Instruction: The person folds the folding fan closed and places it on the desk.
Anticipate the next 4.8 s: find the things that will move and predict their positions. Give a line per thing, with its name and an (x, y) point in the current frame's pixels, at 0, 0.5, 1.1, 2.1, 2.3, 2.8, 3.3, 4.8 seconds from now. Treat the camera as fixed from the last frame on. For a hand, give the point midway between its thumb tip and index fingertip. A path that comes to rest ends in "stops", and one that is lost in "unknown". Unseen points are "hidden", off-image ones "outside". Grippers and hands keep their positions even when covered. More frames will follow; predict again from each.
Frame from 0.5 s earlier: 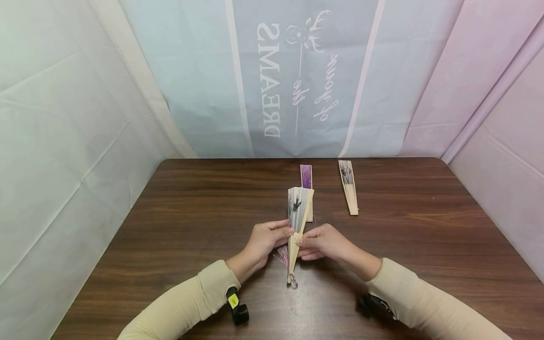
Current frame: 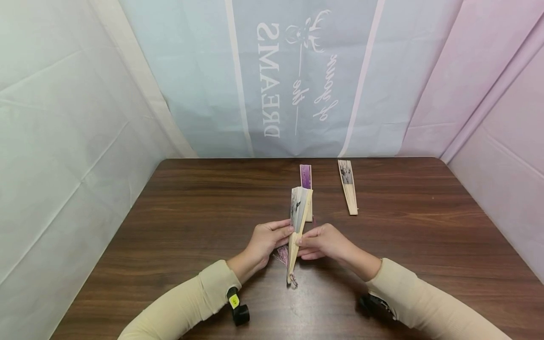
floral bamboo folding fan with pink tassel: (298, 229) (296, 228) (292, 227) (294, 215) (289, 213) (282, 207) (274, 196) (267, 190)
left hand: (298, 227) (298, 226) (294, 224) (292, 224) (289, 222) (281, 216) (272, 204) (266, 195)
right hand: (299, 245) (298, 246) (296, 242) (299, 228) (296, 225) (289, 217) (279, 203) (271, 204)

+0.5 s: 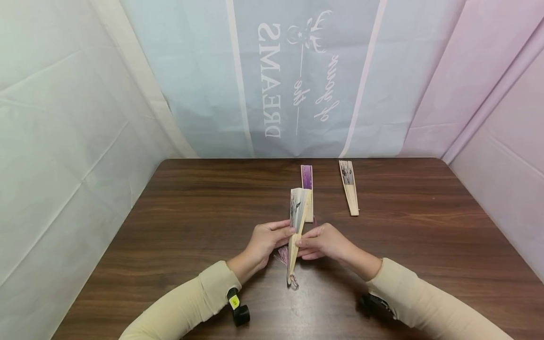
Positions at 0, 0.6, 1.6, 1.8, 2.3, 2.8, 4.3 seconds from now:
floral bamboo folding fan with pink tassel: (297, 230) (293, 228) (295, 216) (290, 214) (283, 208) (275, 197) (268, 191)
left hand: (299, 227) (295, 225) (293, 225) (290, 223) (282, 217) (273, 204) (267, 196)
right hand: (299, 247) (297, 243) (300, 229) (297, 226) (290, 218) (280, 204) (272, 204)

